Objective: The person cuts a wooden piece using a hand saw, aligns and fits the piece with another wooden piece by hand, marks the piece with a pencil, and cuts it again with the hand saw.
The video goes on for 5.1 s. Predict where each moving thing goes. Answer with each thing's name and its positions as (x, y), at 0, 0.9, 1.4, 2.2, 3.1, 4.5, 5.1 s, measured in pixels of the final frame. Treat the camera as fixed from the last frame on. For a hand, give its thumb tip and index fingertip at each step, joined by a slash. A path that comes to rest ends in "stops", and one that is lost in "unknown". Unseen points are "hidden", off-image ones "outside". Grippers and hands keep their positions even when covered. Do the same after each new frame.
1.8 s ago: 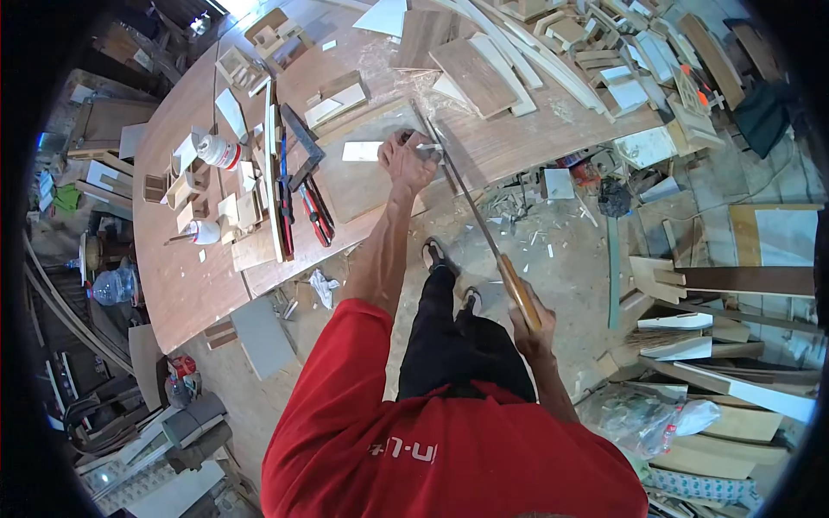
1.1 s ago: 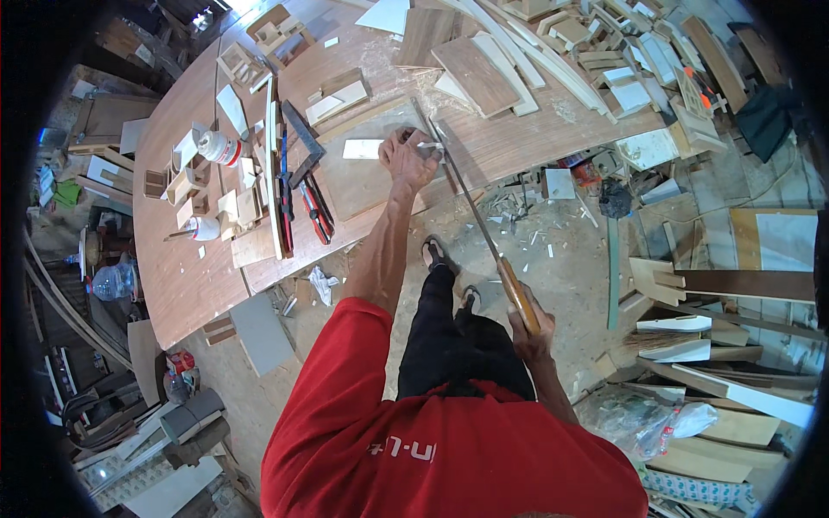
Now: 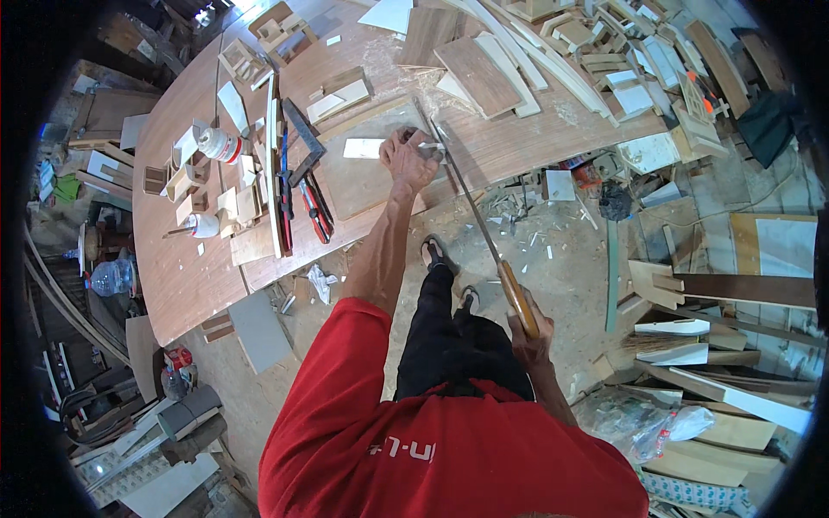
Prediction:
hand saw with wooden handle: (483, 229) (470, 200) (472, 200) (475, 206) (478, 210) (468, 193) (484, 236)
right hand: (508, 305)/(516, 282) (497, 274)/(504, 252) (500, 278)/(509, 252) (502, 287)/(511, 261) (505, 295)/(516, 269) (494, 275)/(505, 251) (506, 308)/(515, 283)

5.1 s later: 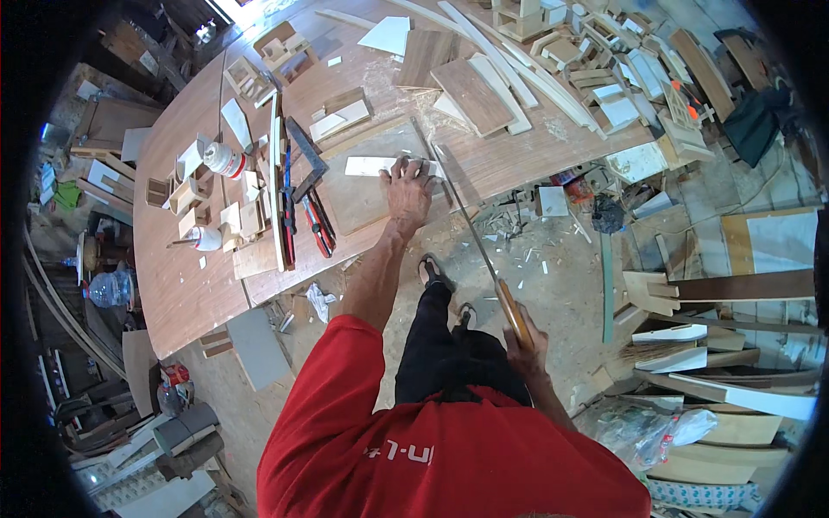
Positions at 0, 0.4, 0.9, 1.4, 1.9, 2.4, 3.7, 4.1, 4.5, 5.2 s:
hand saw with wooden handle: (482, 250) (477, 240) (480, 251) (475, 240) (469, 229) (477, 226) (482, 248) (482, 251) (480, 245) (466, 208)
right hand: (504, 319)/(513, 294) (502, 309)/(511, 285) (503, 325)/(514, 299) (493, 314)/(506, 286) (493, 305)/(504, 280) (498, 302)/(506, 281) (506, 320)/(516, 296) (506, 322)/(517, 298) (504, 313)/(512, 290) (494, 285)/(502, 265)

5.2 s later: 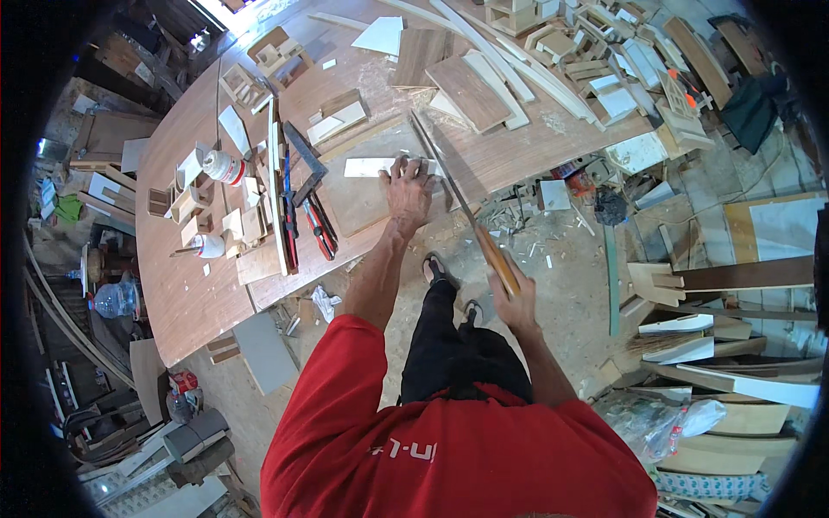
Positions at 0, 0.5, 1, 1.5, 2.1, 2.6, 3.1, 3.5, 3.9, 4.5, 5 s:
hand saw with wooden handle: (464, 205) (464, 206) (469, 217) (477, 232) (483, 245) (478, 233) (466, 209) (476, 227) (484, 247) (460, 205) (465, 217)
right hand: (496, 281)/(503, 260) (494, 282)/(502, 259) (498, 294)/(506, 269) (501, 303)/(511, 279) (508, 315)/(516, 291) (502, 303)/(513, 277) (494, 285)/(502, 262) (502, 300)/(512, 276) (506, 314)/(514, 289) (487, 277)/(496, 254) (490, 292)/(500, 266)

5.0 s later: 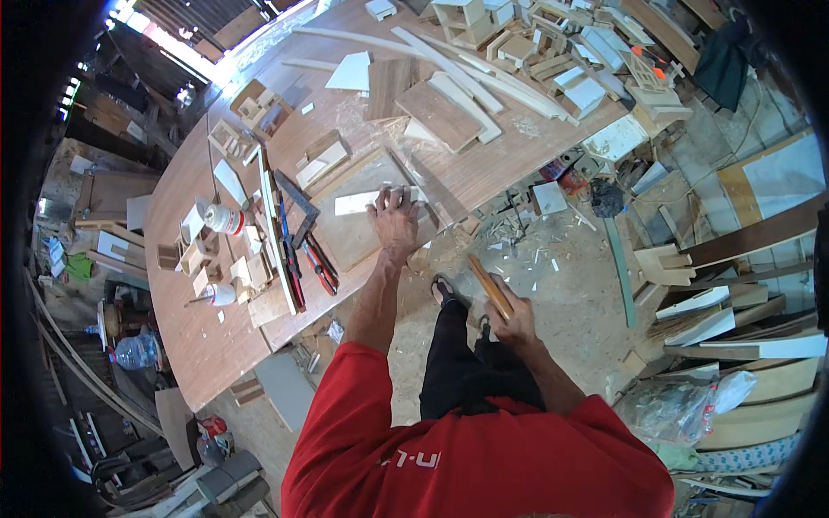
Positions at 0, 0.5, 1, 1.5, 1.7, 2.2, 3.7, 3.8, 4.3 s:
hand saw with wooden handle: (455, 236) (467, 255) (475, 265) (476, 265) (451, 226) (453, 239) (479, 268) (465, 242) (475, 262)
right hand: (489, 305)/(495, 278) (498, 315)/(502, 288) (508, 329)/(513, 302) (509, 327)/(513, 301) (490, 294)/(491, 270) (486, 306)/(492, 279) (514, 335)/(518, 310) (503, 317)/(508, 294) (506, 327)/(513, 301)

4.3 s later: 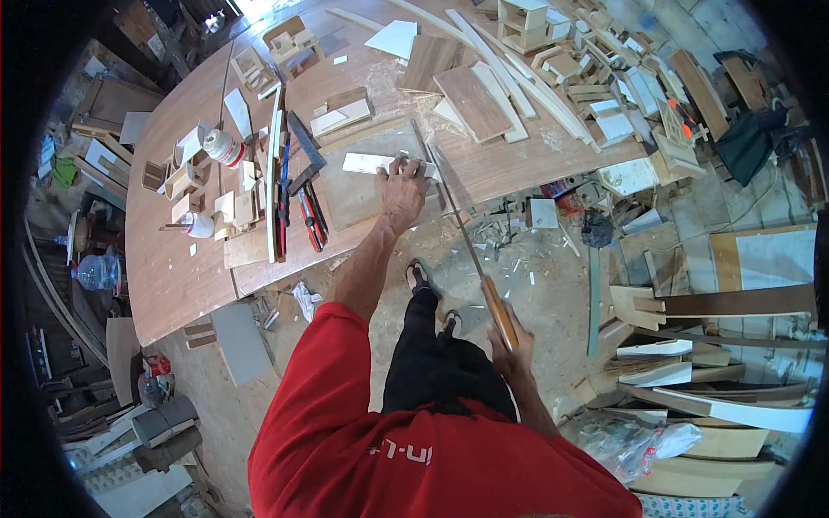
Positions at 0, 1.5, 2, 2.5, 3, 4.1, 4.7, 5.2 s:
hand saw with wooden handle: (473, 253) (477, 237) (476, 252) (481, 232) (477, 218) (478, 118) (432, 88) (406, 85)
thin white wooden strip: (387, 166) (391, 164) (389, 164) (391, 162) (388, 165) (370, 177) (387, 160) (387, 142)
left hand: (428, 184)/(423, 168) (429, 181)/(425, 165) (428, 180)/(422, 168) (427, 182)/(422, 169) (425, 181)/(419, 168) (410, 191)/(417, 161) (398, 164)/(398, 150) (391, 146)/(387, 135)
right hand: (488, 325)/(500, 300) (485, 312)/(497, 291) (490, 328)/(502, 304) (488, 314)/(497, 290) (479, 301)/(487, 278) (473, 228)/(490, 202) (460, 204)/(469, 173) (443, 205)/(457, 168)

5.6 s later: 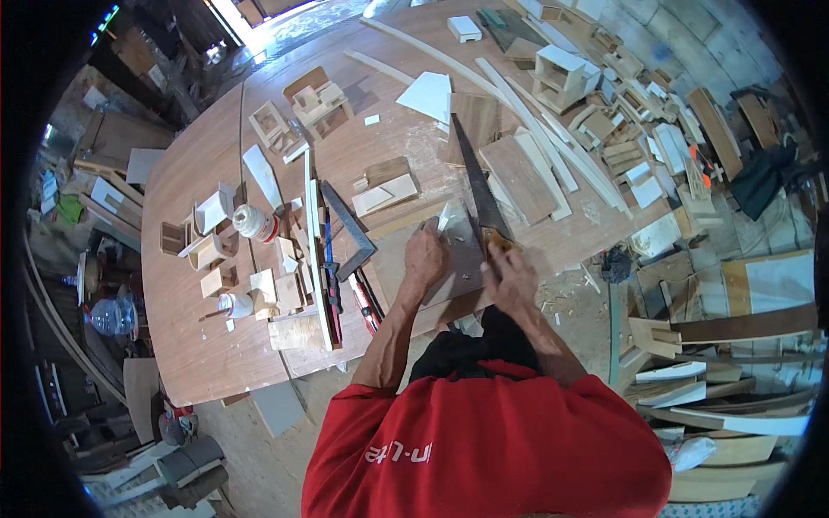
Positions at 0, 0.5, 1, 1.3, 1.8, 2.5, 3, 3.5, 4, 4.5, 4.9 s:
thin white wooden strip: (439, 227) (447, 221) (423, 236) (434, 237) (449, 215) (437, 234) (454, 240) (453, 213) (424, 224) (457, 234) (459, 234)
wooden sanding block with reddish sandpaper: (519, 179) (523, 177) (519, 181) (503, 188) (517, 197) (533, 235) (497, 217) (510, 218) (518, 224) (530, 198) (506, 219)
left hand: (441, 235)/(437, 222) (455, 224)/(448, 219) (455, 219)/(453, 204) (466, 220)/(462, 204) (469, 219)/(462, 227) (460, 241)/(453, 246) (462, 195)/(458, 198) (462, 214)/(456, 208) (466, 208)/(455, 198) (463, 197)/(461, 190) (466, 192)/(469, 184)
right hand: (490, 267)/(501, 238) (517, 207)/(533, 174) (515, 218)/(524, 191) (502, 233)/(515, 201) (529, 224)/(525, 202) (576, 248)/(541, 240) (503, 246)/(503, 215) (529, 233)/(510, 229) (537, 248)/(526, 241) (520, 241)/(533, 209) (518, 247)/(502, 230)

